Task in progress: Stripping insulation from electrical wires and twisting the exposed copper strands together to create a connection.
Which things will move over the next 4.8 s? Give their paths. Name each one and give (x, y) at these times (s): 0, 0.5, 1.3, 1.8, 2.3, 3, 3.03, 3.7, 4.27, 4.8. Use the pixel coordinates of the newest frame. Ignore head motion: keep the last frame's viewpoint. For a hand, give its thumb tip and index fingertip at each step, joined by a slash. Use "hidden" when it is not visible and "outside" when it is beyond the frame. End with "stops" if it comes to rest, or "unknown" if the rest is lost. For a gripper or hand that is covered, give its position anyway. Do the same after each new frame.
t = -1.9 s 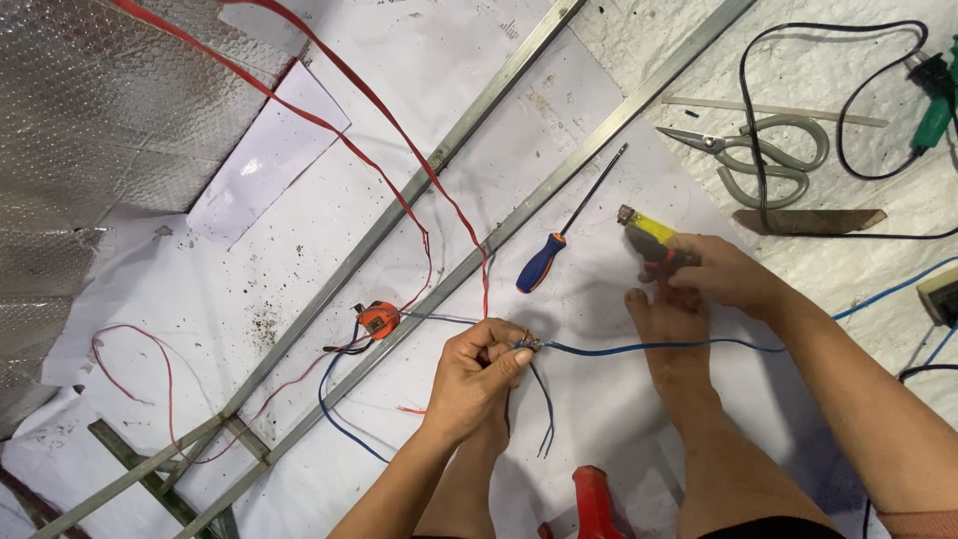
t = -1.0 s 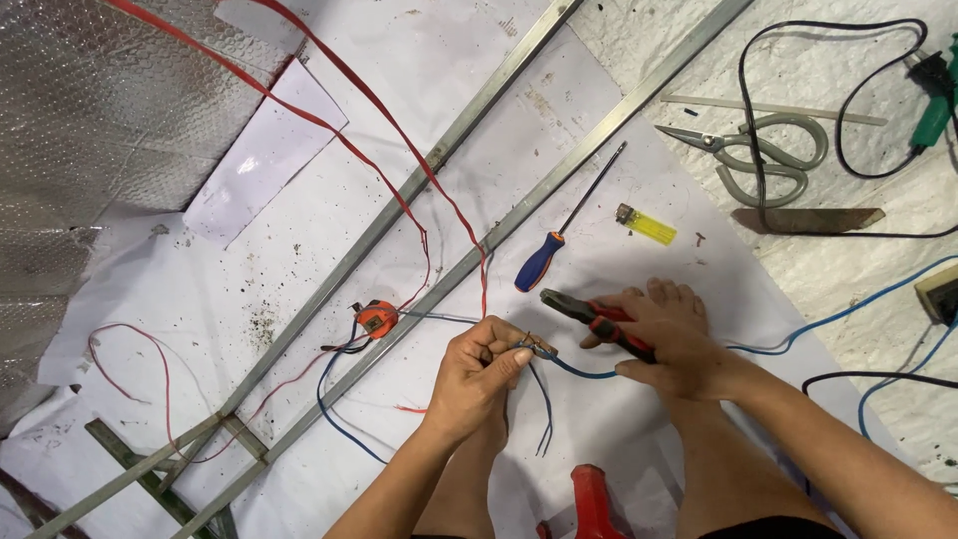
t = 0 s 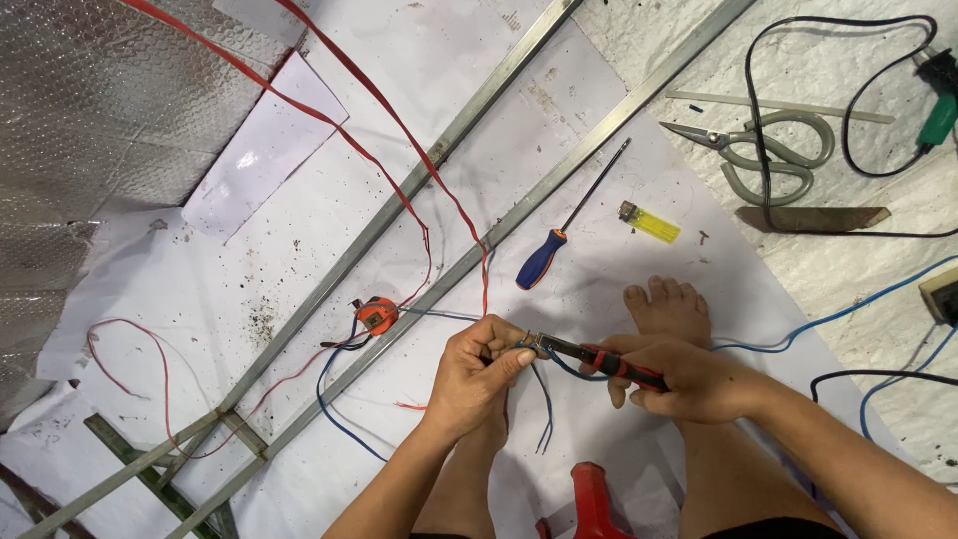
red and black pliers: (605, 361) (604, 348) (611, 336) (608, 342) (604, 348) (605, 355) (605, 355) (606, 365) (602, 351) (597, 386)
light blue wire: (751, 347) (776, 346) (772, 344) (772, 342) (770, 342) (769, 340) (769, 340) (768, 340) (746, 348) (741, 349)
left hand: (533, 349)/(528, 344) (537, 353)/(533, 339) (518, 341)/(524, 346) (525, 346)/(525, 343) (532, 351)/(528, 350) (536, 365)/(535, 373) (537, 366)/(536, 374) (544, 385)/(536, 384) (521, 344)/(526, 338) (511, 330)/(518, 336)
right hand: (634, 395)/(617, 410) (609, 419)/(604, 390) (647, 369)/(611, 333) (655, 377)/(626, 357) (648, 370)/(603, 342) (694, 362)/(609, 355) (693, 360)/(609, 355) (672, 363)/(613, 361) (625, 350)/(609, 307) (627, 457)/(574, 388)

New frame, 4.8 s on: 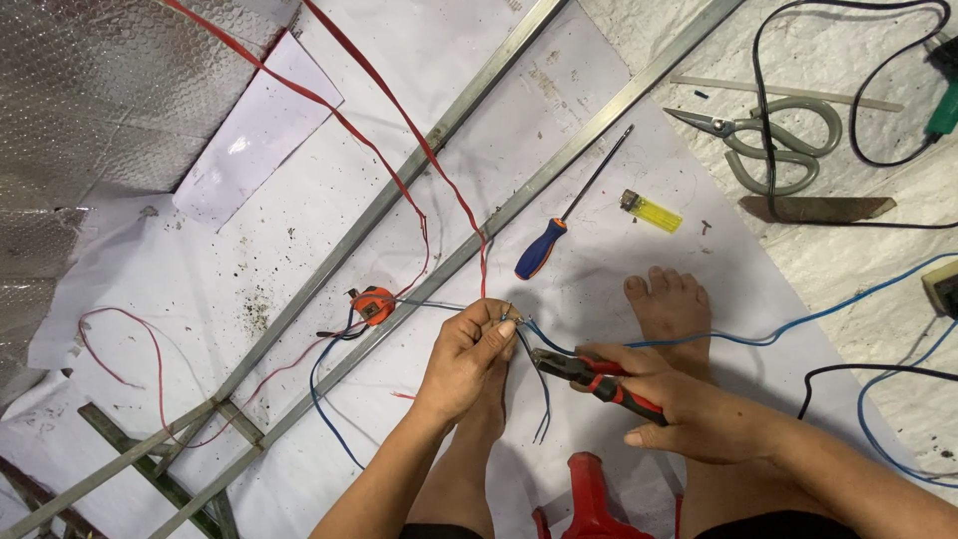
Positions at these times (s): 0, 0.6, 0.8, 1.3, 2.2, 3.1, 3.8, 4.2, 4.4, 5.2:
red and black pliers: (600, 379) (613, 355) (666, 251) (682, 204) stops
light blue wire: (745, 341) (745, 339) (795, 320) (790, 327) (760, 347) (762, 356) (759, 361) (759, 357) stops
left hand: (511, 321)/(518, 327) (510, 322)/(516, 325) (516, 324)/(521, 320) (522, 324)/(531, 324) (555, 363)/(564, 365) (548, 356)/(562, 347) (528, 332)/(541, 326) (543, 348)/(547, 327) (552, 360)/(549, 344) (558, 356)/(551, 344)
right hand: (627, 449)/(575, 380) (624, 414)/(589, 362) (664, 297)/(660, 239) (644, 262)/(631, 234) (570, 345)/(563, 359) (565, 332)/(567, 332) (568, 329)/(556, 332) (562, 344)/(556, 352) (560, 350)/(552, 356) (558, 357)/(557, 354)

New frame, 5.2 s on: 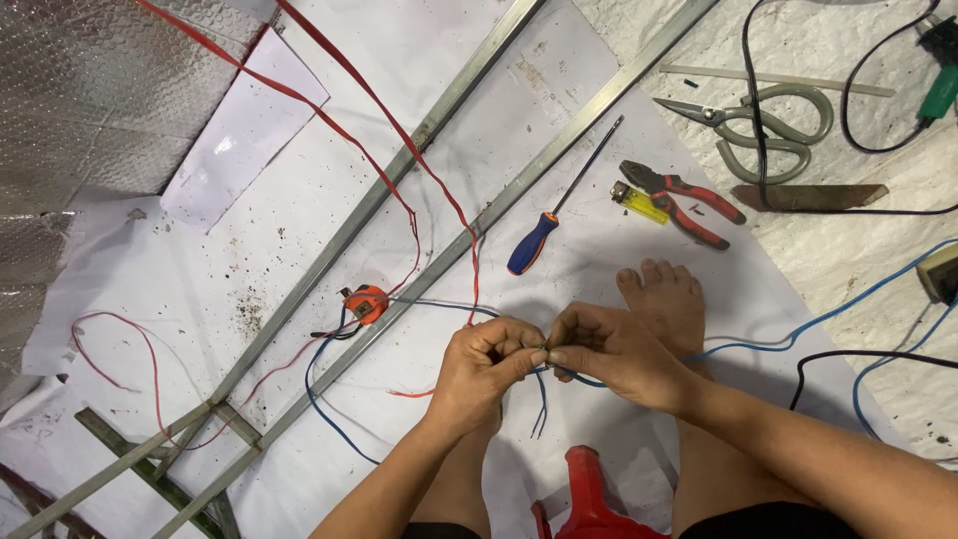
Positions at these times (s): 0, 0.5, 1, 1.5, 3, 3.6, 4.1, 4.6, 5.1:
dark blue wire: (317, 409) (318, 409) (316, 411) (329, 485) (338, 465) (327, 427) (340, 466) (324, 433) (340, 468)
left hand: (550, 353)/(542, 340) (551, 375)/(546, 364) (561, 397)/(539, 333) (560, 362)/(557, 324) (556, 378)/(556, 366) (567, 390)/(556, 390) (555, 395)/(555, 378) (560, 397)/(556, 380) (552, 383)/(549, 374)
right hand: (550, 354)/(549, 350) (561, 356)/(551, 371) (571, 362)/(562, 370) (568, 352)/(577, 364) (565, 355)/(562, 360) (570, 376)/(564, 377) (560, 377)/(572, 395) (568, 378)/(554, 379) (559, 373)/(568, 387)

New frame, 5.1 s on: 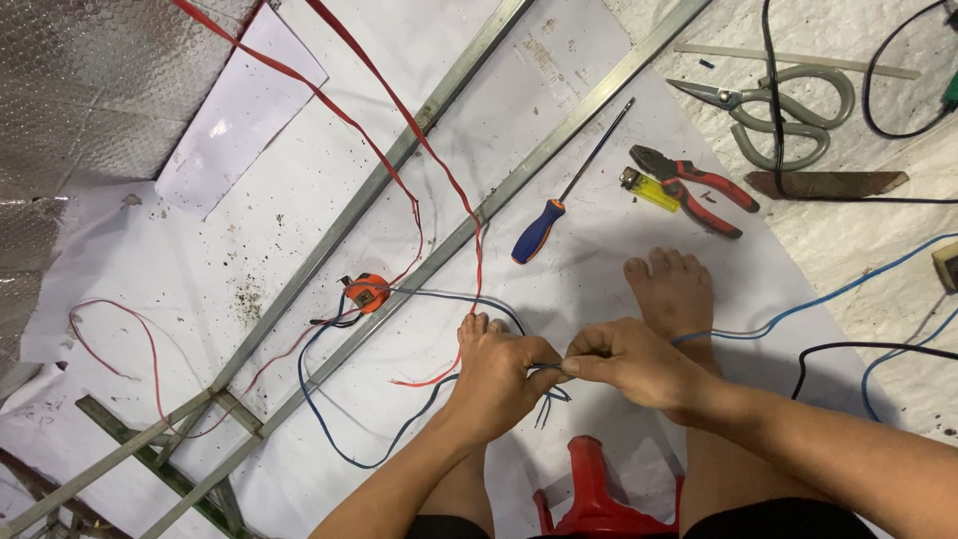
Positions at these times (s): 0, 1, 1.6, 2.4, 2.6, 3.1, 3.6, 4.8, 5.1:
red and black pliers: (684, 183) (684, 183) (688, 178) (659, 303) (620, 313) (611, 320) (613, 320) (626, 317) (625, 326)
light blue wire: (751, 332) (755, 344) (747, 336) (802, 320) (768, 325) (760, 319) (761, 316) (800, 309) (801, 308)
dark blue wire: (344, 458) (348, 461) (332, 409) (330, 410) (328, 404) (333, 407) (353, 429) (329, 404) (328, 409)
left hand: (559, 374)/(557, 364) (577, 388)/(566, 379) (565, 348)/(548, 348) (544, 334)/(542, 332) (538, 327)/(537, 326) (537, 328)/(530, 333) (536, 327)/(527, 339) (542, 345)/(543, 353) (547, 359)/(550, 366)
right hand: (567, 364)/(575, 377) (584, 367)/(605, 382) (691, 233)/(722, 207) (650, 333)/(621, 332) (650, 344)/(612, 323) (634, 329)/(612, 330) (634, 321)/(613, 322) (685, 311)/(636, 315) (669, 301)/(648, 320)

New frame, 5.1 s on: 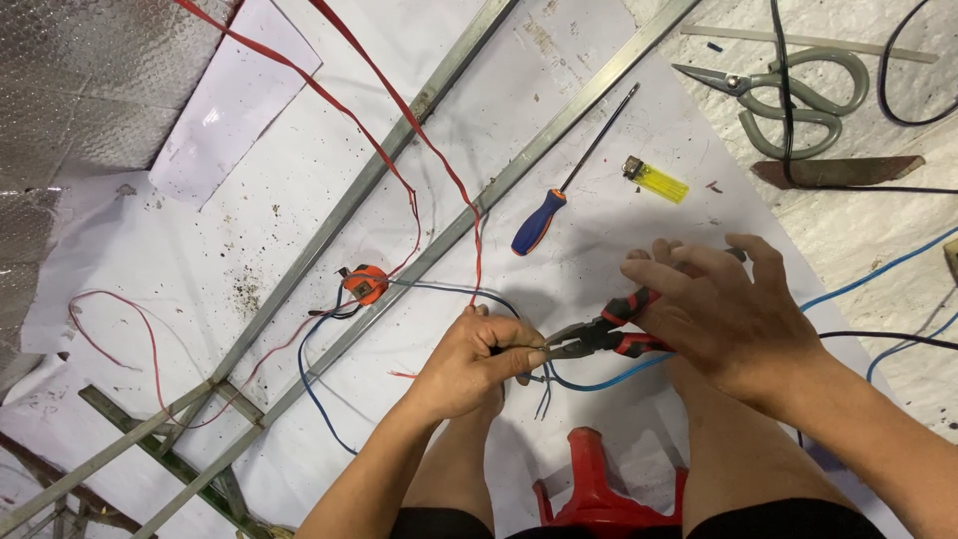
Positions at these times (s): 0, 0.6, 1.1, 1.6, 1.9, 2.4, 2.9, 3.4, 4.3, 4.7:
red and black pliers: (623, 328) (617, 338) (636, 309) (622, 328) (619, 334) (623, 347) (635, 320) (619, 335) (647, 330) (636, 324)
light blue wire: (805, 305) (792, 312) (823, 298) (816, 302) (814, 304) (814, 309) (822, 308) (811, 309) (745, 319) (735, 292)
dark blue wire: (320, 409) (341, 455) (323, 408) (319, 411) (316, 420) (335, 457) (329, 419) (324, 412) (324, 413) (325, 399)
left hand: (544, 356)/(547, 363) (544, 345)/(534, 350) (546, 341)/(539, 350) (552, 362)/(541, 375) (549, 374)/(546, 376) (554, 377)/(551, 370) (546, 350)/(539, 355) (555, 366)/(536, 373) (538, 319)/(519, 328) (517, 302)/(522, 293)
right hand: (669, 298)/(647, 317) (652, 328)/(652, 330) (667, 335)/(635, 287) (659, 297)/(643, 293) (652, 298)/(641, 292) (637, 338)/(656, 324) (643, 337)/(638, 274) (668, 309)/(632, 303) (664, 395)/(623, 331) (652, 389)/(624, 291)

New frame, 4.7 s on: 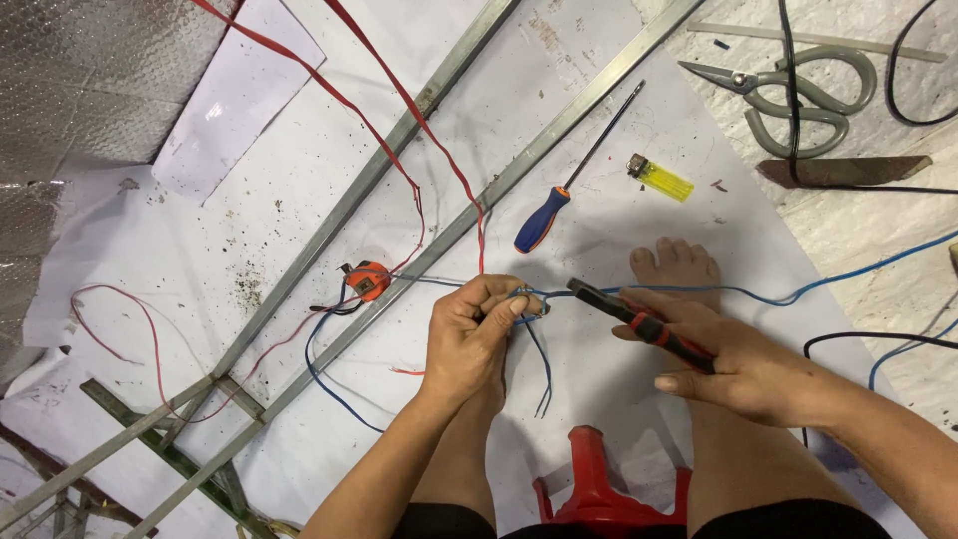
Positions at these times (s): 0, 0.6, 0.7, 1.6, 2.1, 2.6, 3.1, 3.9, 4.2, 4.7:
red and black pliers: (641, 322) (618, 364) (617, 357) (615, 346) (614, 351) (615, 352) (622, 349) (625, 329) (619, 341) (617, 348)
light blue wire: (741, 290) (710, 181) (710, 179) (717, 170) (714, 168) (715, 169) (713, 181) (707, 182) (710, 178) (709, 174)
dark blue wire: (331, 394) (354, 398) (354, 398) (358, 401) (357, 404) (354, 403) (350, 401) (339, 394) stops
left hand: (522, 299)/(527, 290) (530, 297)/(529, 306) (531, 296)/(533, 304) (546, 316)/(559, 274) (553, 320)/(564, 278) (563, 329)/(575, 288) (557, 317)/(572, 290) (515, 276)/(518, 304) (511, 279)/(521, 299) (528, 294)/(538, 297)
right hand: (656, 387)/(629, 289) (643, 437)/(593, 383) (634, 422)/(591, 370) (635, 409)/(586, 362) (625, 424)/(583, 384) (622, 428)/(588, 402) (632, 420)/(595, 341) (641, 391)/(607, 326) (635, 407)/(599, 342) (630, 417)/(594, 338)

